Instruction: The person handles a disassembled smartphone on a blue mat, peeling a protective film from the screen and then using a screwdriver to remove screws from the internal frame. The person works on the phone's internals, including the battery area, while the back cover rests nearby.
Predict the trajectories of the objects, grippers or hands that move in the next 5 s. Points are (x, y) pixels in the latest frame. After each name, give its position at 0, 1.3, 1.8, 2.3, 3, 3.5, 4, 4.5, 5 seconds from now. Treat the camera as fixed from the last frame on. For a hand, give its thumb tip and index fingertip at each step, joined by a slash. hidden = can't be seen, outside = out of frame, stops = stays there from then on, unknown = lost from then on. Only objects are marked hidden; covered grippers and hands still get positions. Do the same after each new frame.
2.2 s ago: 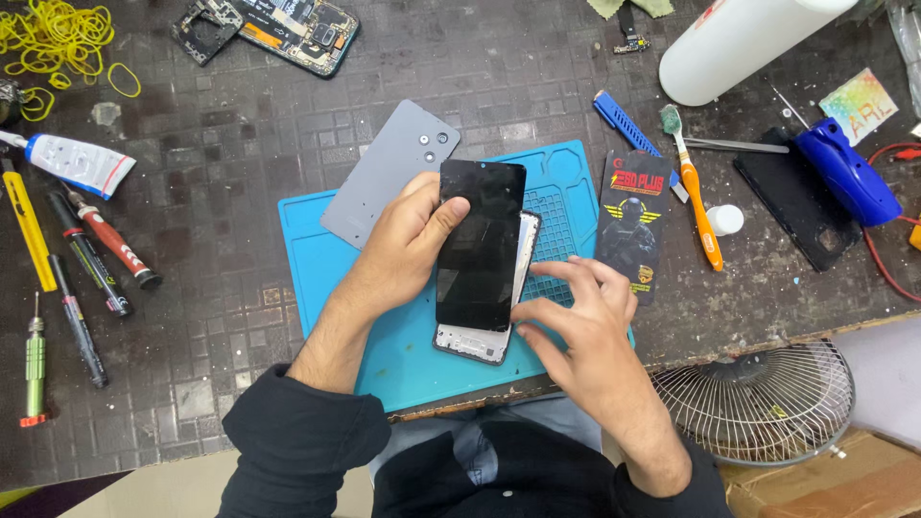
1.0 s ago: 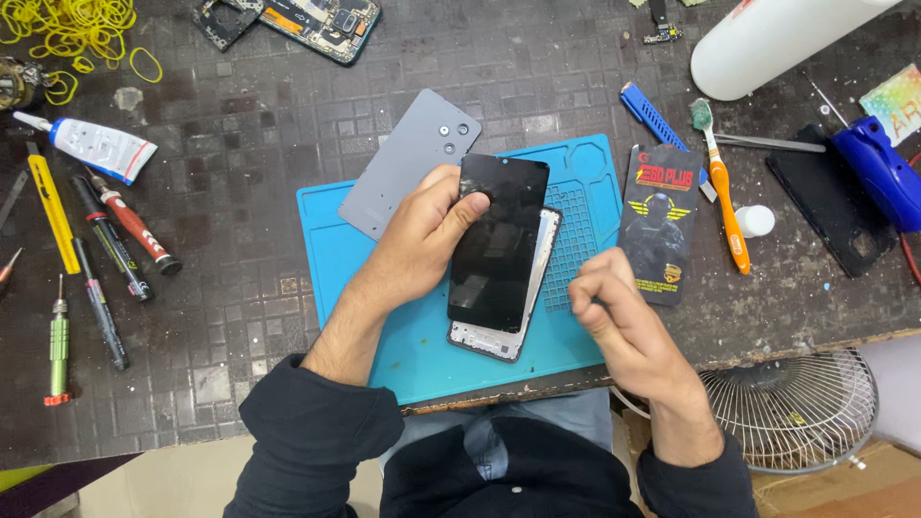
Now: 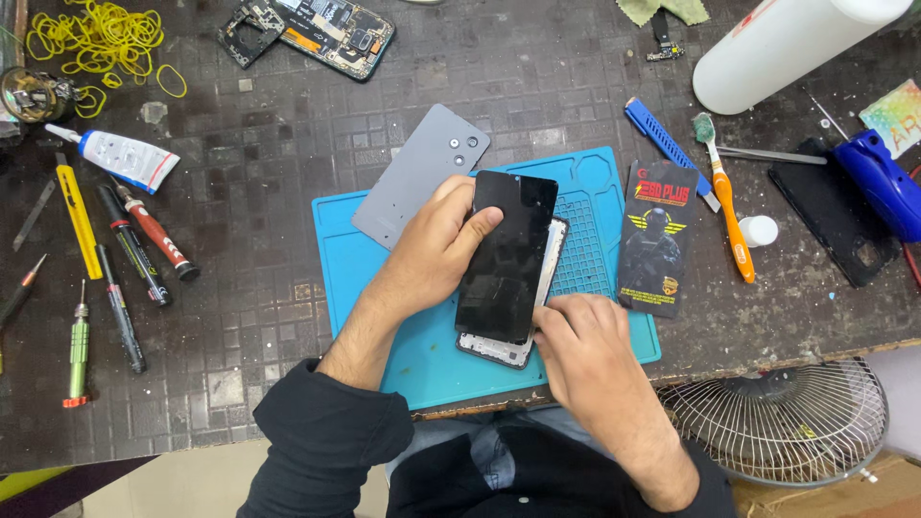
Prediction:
black phone screen panel: (507, 256) (506, 248) (530, 283) (522, 277) (520, 279) (521, 280) (520, 280) (514, 271) (513, 274)
left hand: (498, 210)/(494, 202) (498, 204)/(458, 221) (519, 223)/(529, 224) (505, 217)/(504, 230) (499, 216)/(496, 228) (503, 220)/(505, 226) (503, 220)/(492, 232) (482, 200)/(476, 205) (506, 194)/(493, 210)
right hand: (538, 345)/(536, 313) (558, 324)/(564, 313) (567, 327)/(572, 304) (569, 329)/(566, 289) (565, 329)/(572, 286) (559, 331)/(571, 286) (559, 335)/(572, 287) stops

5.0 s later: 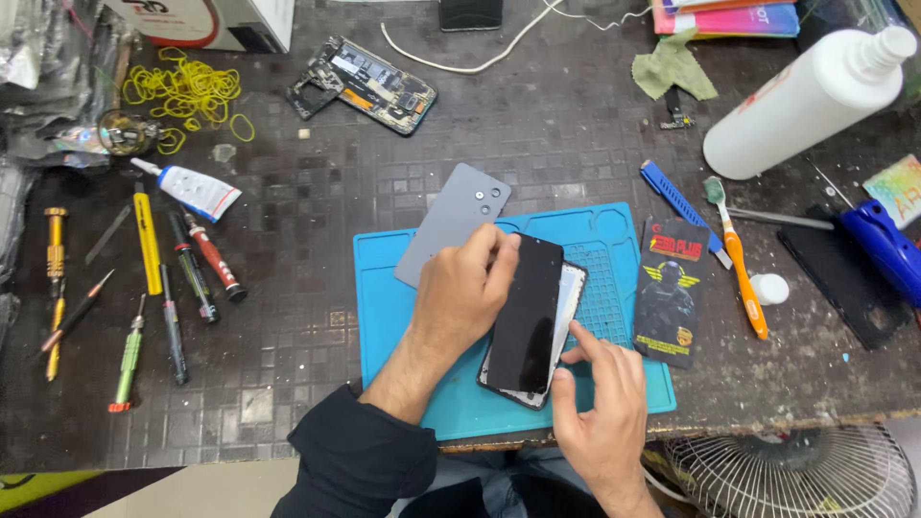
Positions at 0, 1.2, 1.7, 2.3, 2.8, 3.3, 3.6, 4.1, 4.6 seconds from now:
left hand: (514, 240)/(503, 254) (506, 242)/(495, 258) (487, 232)/(482, 235) (413, 210)/(400, 190) (419, 208)/(421, 198) (403, 208)/(413, 214) (413, 209)/(414, 210) (413, 208)/(420, 210) (316, 216)/(349, 211)
right hand: (560, 370)/(575, 325) (556, 370)/(566, 330) (557, 375)/(568, 335) (559, 374)/(571, 332) (557, 374)/(568, 335) (557, 371)/(567, 336) (557, 373)/(568, 337) (557, 373)/(565, 338) (558, 369)/(567, 353)

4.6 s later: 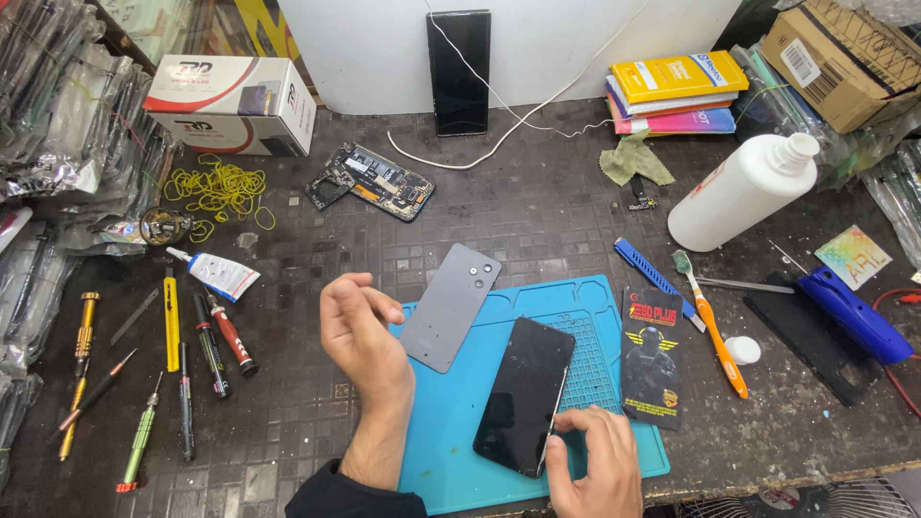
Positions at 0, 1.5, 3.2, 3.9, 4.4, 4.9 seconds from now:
left hand: (342, 286)/(369, 282) (335, 292)/(358, 308) (336, 294)/(358, 310) (338, 295)/(361, 310) (337, 298)/(362, 312) (344, 297)/(369, 316)
right hand: (555, 439)/(562, 422) (555, 442)/(573, 454) (550, 446)/(580, 477) stops

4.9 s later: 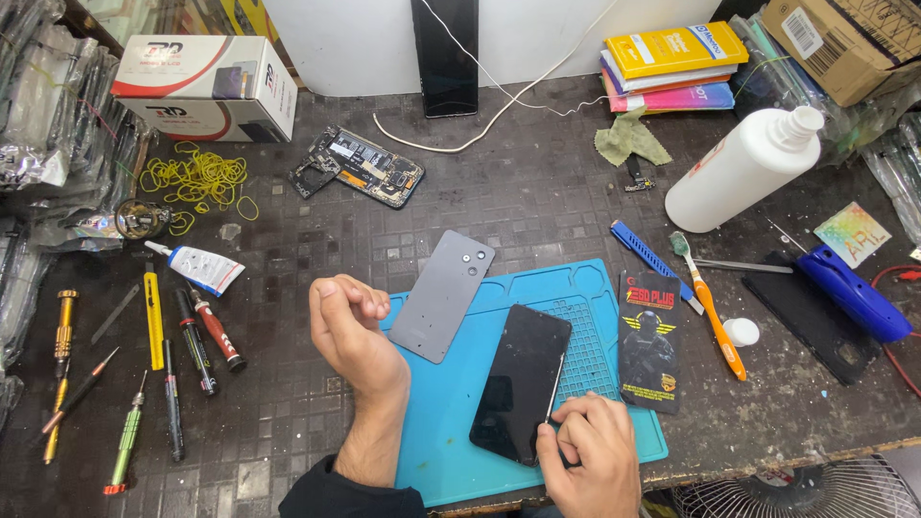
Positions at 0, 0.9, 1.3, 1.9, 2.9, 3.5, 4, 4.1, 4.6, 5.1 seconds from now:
left hand: (327, 284)/(354, 304) (341, 278)/(369, 300) (353, 276)/(379, 298) (505, 317)/(495, 315) (522, 362)/(506, 320) (516, 341)/(517, 327) (517, 344)/(517, 332) (518, 344)/(517, 333) (518, 343)/(517, 332) (514, 337)/(512, 324)

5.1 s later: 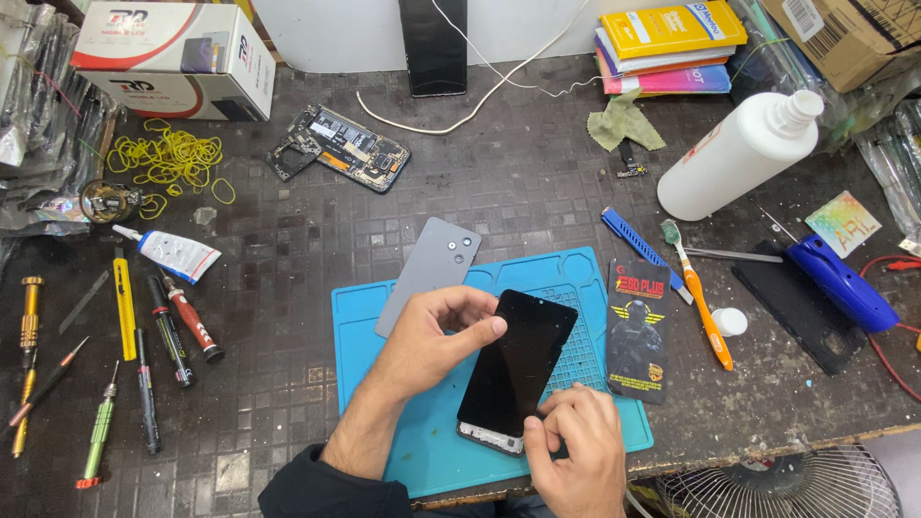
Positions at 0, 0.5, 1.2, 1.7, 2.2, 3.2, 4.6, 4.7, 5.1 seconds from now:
left hand: (500, 327)/(499, 313) (494, 322)/(492, 305) (497, 327)/(496, 310) (504, 342)/(508, 326) (501, 324)/(497, 306) (408, 289)/(342, 255) (376, 399)/(363, 382) (368, 396)/(357, 381) (279, 400)/(285, 385)
right hand: (530, 421)/(558, 449) (530, 422)/(558, 449) (529, 422)/(557, 450) (530, 424)/(550, 410) (531, 423)/(545, 411) stops

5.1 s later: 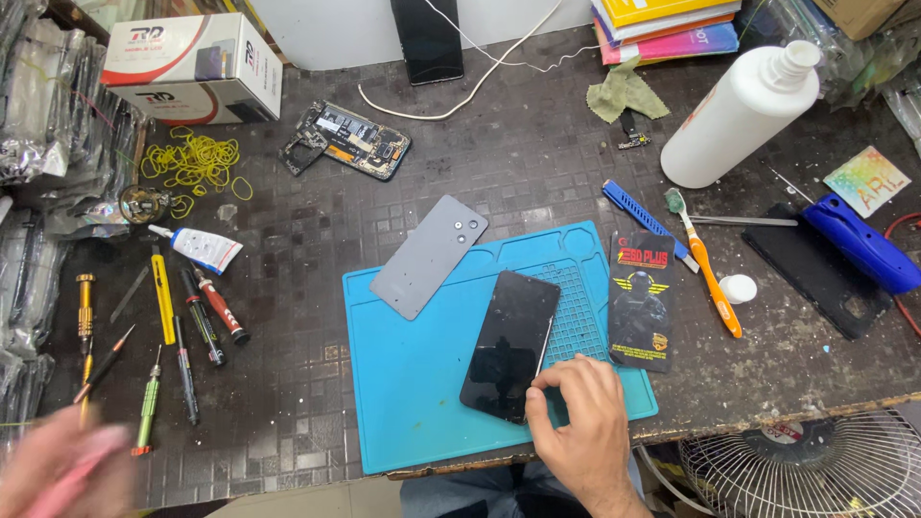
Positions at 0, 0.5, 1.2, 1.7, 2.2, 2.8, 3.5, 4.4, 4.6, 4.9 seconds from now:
black phone screen panel: (511, 345) (511, 345) (518, 338) (526, 322) hidden hidden hidden hidden hidden hidden
phone body with internal frame and battery: (512, 350) (512, 350) (518, 344) (525, 331) (491, 365) (486, 367) (486, 379) stops
pink precision screwdriver: (78, 472) (539, 397) (634, 370) (634, 366) (619, 376) (614, 376) (569, 378) (517, 384) (528, 363) (526, 359)
left hand: (284, 373)/(292, 362) (554, 381)/(565, 380) (551, 390)/(486, 317) (517, 368)/(502, 316) (476, 350)/(495, 328) (482, 343)/(490, 326) (488, 352)/(493, 337) stops
right hand: (532, 391)/(542, 386) (568, 400)/(596, 372) (668, 395)/(635, 386) (671, 392)/(636, 383) (661, 384)/(654, 370) (594, 376)/(649, 343) (556, 388)/(594, 342) (523, 388)/(506, 371) (520, 384)/(517, 359) (532, 371)/(530, 348)

